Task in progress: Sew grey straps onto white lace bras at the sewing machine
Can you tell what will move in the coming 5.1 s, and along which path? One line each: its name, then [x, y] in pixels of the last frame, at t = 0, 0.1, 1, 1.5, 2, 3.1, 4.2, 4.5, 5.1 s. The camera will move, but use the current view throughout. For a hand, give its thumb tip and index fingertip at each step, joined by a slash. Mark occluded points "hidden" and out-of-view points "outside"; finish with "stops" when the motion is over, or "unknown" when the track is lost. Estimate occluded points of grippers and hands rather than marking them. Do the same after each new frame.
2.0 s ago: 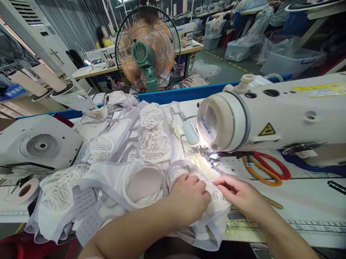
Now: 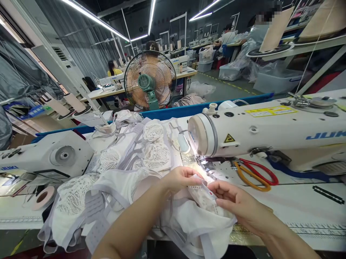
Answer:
white lace bra with grey straps: [200, 214] [194, 209] [188, 190] [188, 189] [187, 190] [189, 192] [189, 196] stops
left hand: [205, 181]/[202, 180] [198, 173]/[192, 173] [186, 162]/[187, 162] [188, 164]/[189, 162] [189, 165]/[190, 163] [189, 164]/[191, 164] [195, 178]/[197, 164] [195, 178]/[196, 164] [191, 175]/[196, 163]
right hand: [212, 198]/[205, 190] [208, 198]/[200, 191] [196, 172]/[187, 172] [196, 176]/[191, 174] [195, 178]/[193, 176] [195, 170]/[198, 179] [199, 170]/[198, 173] [200, 172]/[199, 175] [202, 176]/[200, 178]

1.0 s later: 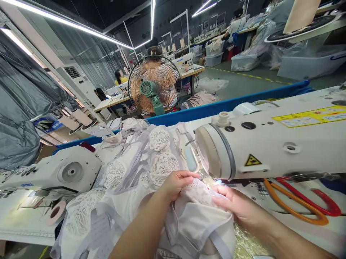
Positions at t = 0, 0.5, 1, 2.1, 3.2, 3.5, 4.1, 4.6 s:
white lace bra with grey straps: [201, 218] [201, 217] [201, 218] [202, 221] [204, 225] [204, 226] [205, 228] [208, 241]
left hand: [196, 181]/[198, 179] [199, 184]/[201, 180] [201, 185]/[202, 181] [200, 184]/[203, 183] [210, 202]/[211, 182] [210, 202]/[210, 182] [204, 198]/[209, 180] [195, 199]/[197, 178]
right hand: [210, 196]/[199, 192] [211, 202]/[204, 196] [210, 202]/[207, 199] [208, 192]/[213, 203] [215, 191]/[213, 193] [216, 194]/[214, 197] [218, 201]/[216, 201] outside

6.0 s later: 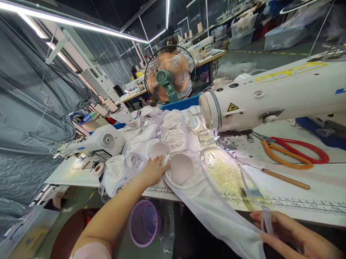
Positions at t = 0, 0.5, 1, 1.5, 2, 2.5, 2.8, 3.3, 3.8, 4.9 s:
white lace bra with grey straps: [200, 191] [196, 188] stops
left hand: [159, 172]/[169, 165] [193, 180]/[196, 174] [196, 161]/[197, 160] [199, 167]/[200, 169] [198, 168]/[197, 171] [198, 169]/[201, 171] [197, 169]/[201, 170] [198, 168]/[198, 170] [204, 178]/[206, 170] [207, 174]/[206, 160]

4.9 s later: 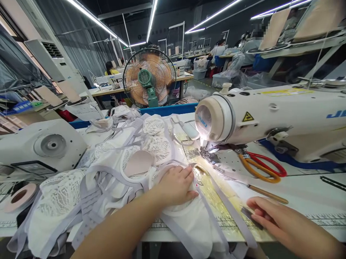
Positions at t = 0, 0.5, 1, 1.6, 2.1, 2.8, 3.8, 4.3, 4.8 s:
white lace bra with grey straps: [187, 212] [180, 218] [177, 222] [177, 220] [176, 222] [178, 221] stops
small flat metal blade: [250, 216] [250, 216] [205, 186] [191, 172] [190, 177] [190, 179] [194, 177] [189, 180] [188, 181]
left hand: [198, 195]/[194, 175] [194, 206]/[187, 188] [190, 212]/[188, 186] [193, 210]/[188, 182] [195, 213]/[188, 185] [195, 215]/[191, 186] [196, 212]/[192, 186] [194, 212]/[191, 187] [195, 211]/[190, 188]
right hand: [248, 209]/[252, 211] [251, 221]/[263, 229] [198, 185]/[205, 199] [193, 175]/[195, 182] [195, 177]/[192, 180] [195, 177]/[191, 182] [202, 181]/[198, 185] [195, 181]/[191, 186] [195, 184]/[195, 191]

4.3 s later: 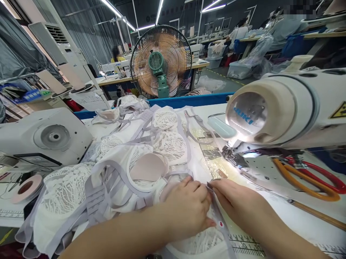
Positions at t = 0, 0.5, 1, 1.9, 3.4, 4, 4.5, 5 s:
white lace bra with grey straps: [199, 236] [198, 238] [198, 238] [199, 238] [196, 235] [208, 246] [201, 239] [206, 239]
small flat metal blade: [210, 186] [209, 187] [208, 186] [211, 187] [224, 184] [260, 195] [250, 191] [272, 213]
left hand: [218, 226]/[212, 194] [219, 226]/[210, 196] [219, 227]/[210, 196] [219, 226]/[212, 194] [213, 205]/[207, 194] [248, 202]/[241, 205] [232, 203]/[222, 200] [219, 195]/[217, 198]
right hand: [218, 188]/[212, 193] [219, 192]/[217, 200] [218, 191]/[215, 197] [230, 200]/[225, 208] [229, 187]/[233, 198] [269, 201]/[261, 208] [256, 197]/[250, 200] unknown

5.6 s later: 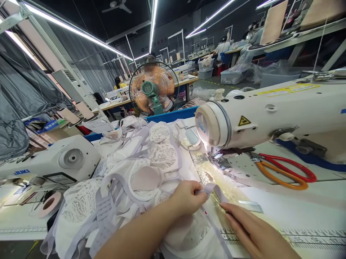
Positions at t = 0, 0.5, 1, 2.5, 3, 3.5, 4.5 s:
white lace bra with grey straps: [189, 232] [190, 231] [190, 231] [189, 234] [191, 239] [191, 233] [187, 233]
left hand: [204, 197]/[201, 200] [202, 197]/[200, 200] [204, 197]/[199, 200] [210, 203]/[202, 204] [214, 204]/[207, 207] [210, 194]/[203, 197] [213, 204]/[209, 206]

